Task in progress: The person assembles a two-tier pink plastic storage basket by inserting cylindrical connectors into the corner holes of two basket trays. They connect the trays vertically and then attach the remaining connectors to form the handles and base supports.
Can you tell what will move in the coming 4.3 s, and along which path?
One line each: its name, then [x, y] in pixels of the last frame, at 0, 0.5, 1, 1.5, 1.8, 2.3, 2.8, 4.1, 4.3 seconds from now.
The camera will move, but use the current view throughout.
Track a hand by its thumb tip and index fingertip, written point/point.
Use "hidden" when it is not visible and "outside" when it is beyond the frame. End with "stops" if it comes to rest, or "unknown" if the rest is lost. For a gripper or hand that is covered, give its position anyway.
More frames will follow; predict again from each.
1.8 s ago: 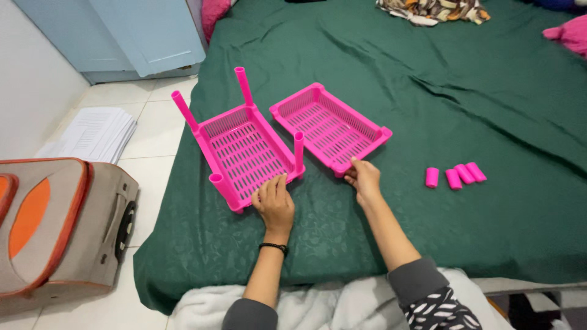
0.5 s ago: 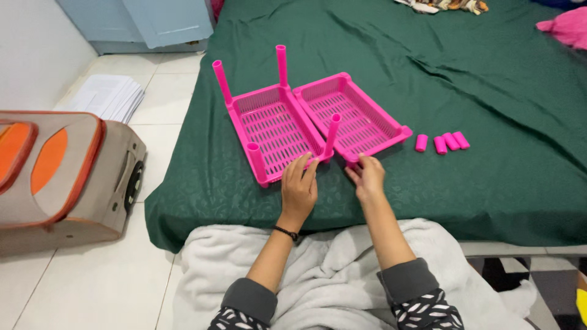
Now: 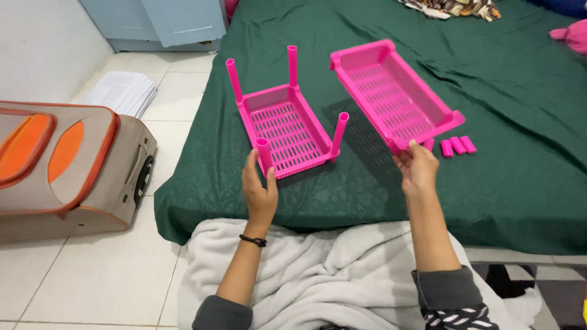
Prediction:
pink basket tray with four posts: [284, 131] [288, 131] [286, 129] [284, 131] [283, 132] [282, 128] [295, 119] [302, 115] [301, 116]
pink basket tray with capped corners: [394, 97] [318, 62] [293, 78] [290, 88] [290, 89] [290, 89] [293, 81] [297, 68] [296, 71]
left hand: [272, 169]/[254, 152] [302, 165]/[290, 150] [308, 166]/[297, 150] [308, 165]/[297, 150] [309, 164]/[299, 151] [303, 147]/[290, 130] [325, 130]/[318, 114] [286, 115]/[281, 99] [281, 116]/[273, 97]
right hand: [414, 142]/[409, 142] [377, 115]/[364, 120] [336, 112]/[328, 119] [328, 118]/[325, 127] [324, 121]/[323, 129] [328, 125]/[323, 129] [375, 119]/[371, 120] [363, 80]/[354, 80] [360, 85]/[352, 83]

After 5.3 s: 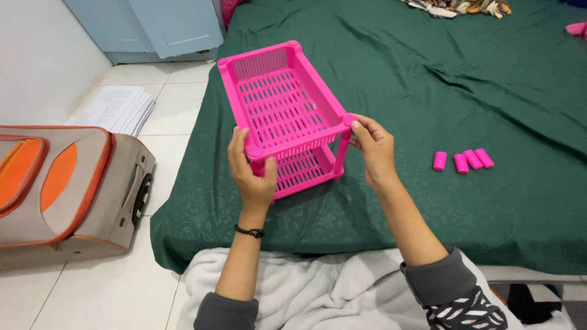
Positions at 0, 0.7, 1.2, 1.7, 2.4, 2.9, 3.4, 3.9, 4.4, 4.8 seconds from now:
pink basket tray with four posts: [291, 150] [285, 147] [284, 146] [287, 146] [290, 145] [290, 146] [296, 148] [332, 139] [327, 128] [327, 127]
pink basket tray with capped corners: [283, 101] [282, 102] [282, 102] [279, 104] [282, 105] [283, 107] [292, 108] [334, 97] stops
left hand: [267, 157]/[247, 131] [252, 164]/[252, 152] [257, 151]/[252, 148] [249, 155]/[247, 151] [259, 159]/[251, 152] [261, 164]/[256, 154] [246, 154]/[250, 147] [267, 116]/[269, 107] [271, 123]/[266, 114] [280, 135]/[286, 125]
right hand: [355, 123]/[348, 116] [357, 122]/[350, 120] [357, 121]/[351, 123] [351, 124]/[344, 124] [359, 125]/[346, 132] [360, 130]/[348, 137] [349, 159]/[344, 152] [342, 163]/[344, 157] [319, 155]/[320, 150] [308, 154]/[309, 146]

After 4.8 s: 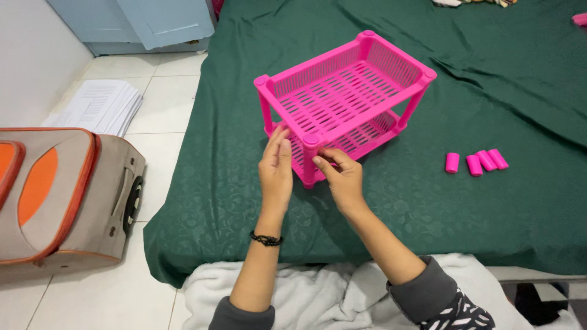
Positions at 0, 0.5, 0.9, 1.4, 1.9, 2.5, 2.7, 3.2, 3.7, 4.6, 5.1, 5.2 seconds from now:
pink basket tray with four posts: [335, 130] [336, 129] [345, 126] [333, 140] [327, 143] [335, 145] [334, 144] [330, 143] stops
pink basket tray with capped corners: [341, 93] [342, 92] [349, 90] [338, 97] [330, 99] [341, 102] [338, 103] stops
left hand: [286, 142]/[290, 129] [321, 142]/[289, 122] [320, 139]/[308, 129] [256, 115]/[251, 101] [271, 121]/[261, 103] [385, 172]/[379, 141] [388, 171]/[380, 141] [390, 171]/[380, 141] [387, 173]/[379, 144] [389, 180]/[382, 167] [383, 186]/[376, 173] [382, 186]/[373, 172]
right hand: [315, 160]/[315, 151] [389, 142]/[382, 139] [436, 109]/[431, 112] [424, 119]/[412, 128] [412, 143]/[395, 141] [409, 154]/[382, 155] [405, 142]/[372, 149] [397, 142]/[375, 149] [395, 146]/[377, 149] [354, 139]/[367, 146] [352, 135]/[366, 154] [350, 136]/[364, 152]

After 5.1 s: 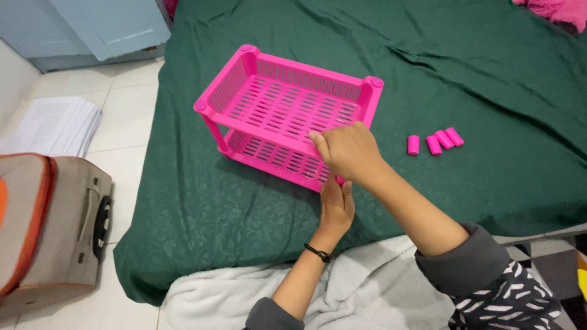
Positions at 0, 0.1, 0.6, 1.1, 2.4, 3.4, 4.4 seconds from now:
pink basket tray with four posts: [292, 147] [292, 144] [291, 143] [291, 144] [300, 143] [338, 116] [308, 101]
pink basket tray with capped corners: [292, 101] [294, 101] [284, 104] [283, 103] [284, 99] [296, 83] [247, 95]
left hand: [350, 179]/[343, 168] [349, 180]/[340, 166] [283, 178]/[279, 172] [283, 174]/[245, 162] [349, 138]/[350, 127] [261, 156]/[256, 129] [274, 162]/[251, 146]
right hand: [312, 133]/[330, 150] [311, 134]/[327, 148] [372, 113]/[369, 109] [363, 117]/[358, 113] [365, 119]/[345, 128] [351, 136]/[358, 127] [306, 131]/[310, 112]

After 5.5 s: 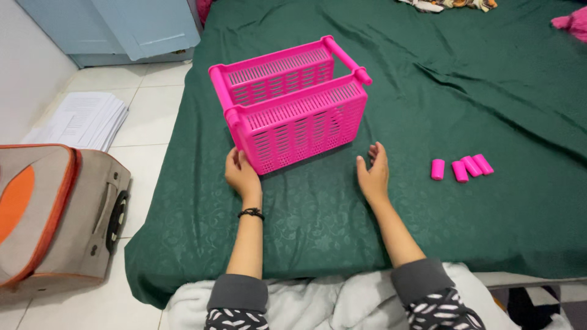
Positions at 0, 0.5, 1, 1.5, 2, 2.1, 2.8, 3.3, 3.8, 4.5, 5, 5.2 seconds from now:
pink basket tray with four posts: [301, 126] [321, 131] [322, 126] [314, 128] [312, 126] [313, 125] [346, 133] [353, 139] stops
pink basket tray with capped corners: [278, 82] [301, 81] [310, 75] [305, 77] [302, 76] [301, 76] [314, 92] [308, 101] stops
short pink cylindrical connector: [437, 169] [437, 169] [437, 169] [444, 165] [434, 163] [434, 161] [317, 166] [320, 162] [317, 165] [313, 164] [310, 162] [309, 161]
left hand: [241, 151]/[238, 146] [251, 160]/[249, 144] [278, 158]/[253, 139] [269, 156]/[254, 140] [267, 160]/[251, 144] [265, 160]/[250, 145] [275, 167]/[273, 157] [284, 168]/[283, 159] [293, 143]/[299, 127] [297, 147]/[302, 132] stops
right hand: [360, 158]/[378, 142] [371, 154]/[377, 137] [408, 163]/[421, 150] [436, 169]/[451, 161] [426, 167]/[437, 162] [425, 163]/[437, 159] [318, 173]/[327, 160] [322, 167]/[332, 151] [319, 169]/[324, 159] [313, 170]/[319, 160] [310, 169]/[316, 158] [308, 169]/[314, 159]

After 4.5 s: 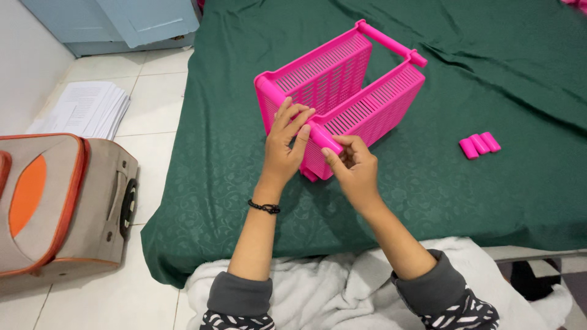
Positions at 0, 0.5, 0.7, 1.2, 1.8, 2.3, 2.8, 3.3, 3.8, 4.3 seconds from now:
short pink cylindrical connector: [328, 143] [324, 141] [323, 141] [322, 141] [320, 148] [318, 147] [318, 146] [312, 128] stops
left hand: [309, 127]/[314, 111] [307, 126]/[313, 112] [306, 127]/[312, 113] [306, 127]/[312, 114] [306, 134]/[309, 119] [306, 134]/[308, 118] [305, 131]/[307, 116] [337, 165]/[327, 143] [388, 169]/[392, 154] [388, 175]/[391, 167]
right hand: [325, 151]/[331, 140] [321, 149]/[327, 138] [320, 150]/[326, 140] [317, 150]/[326, 138] [314, 156]/[324, 143] [318, 158]/[327, 143] [317, 158]/[325, 141] [390, 144]/[393, 135] [466, 146]/[475, 143] [461, 150]/[467, 146]

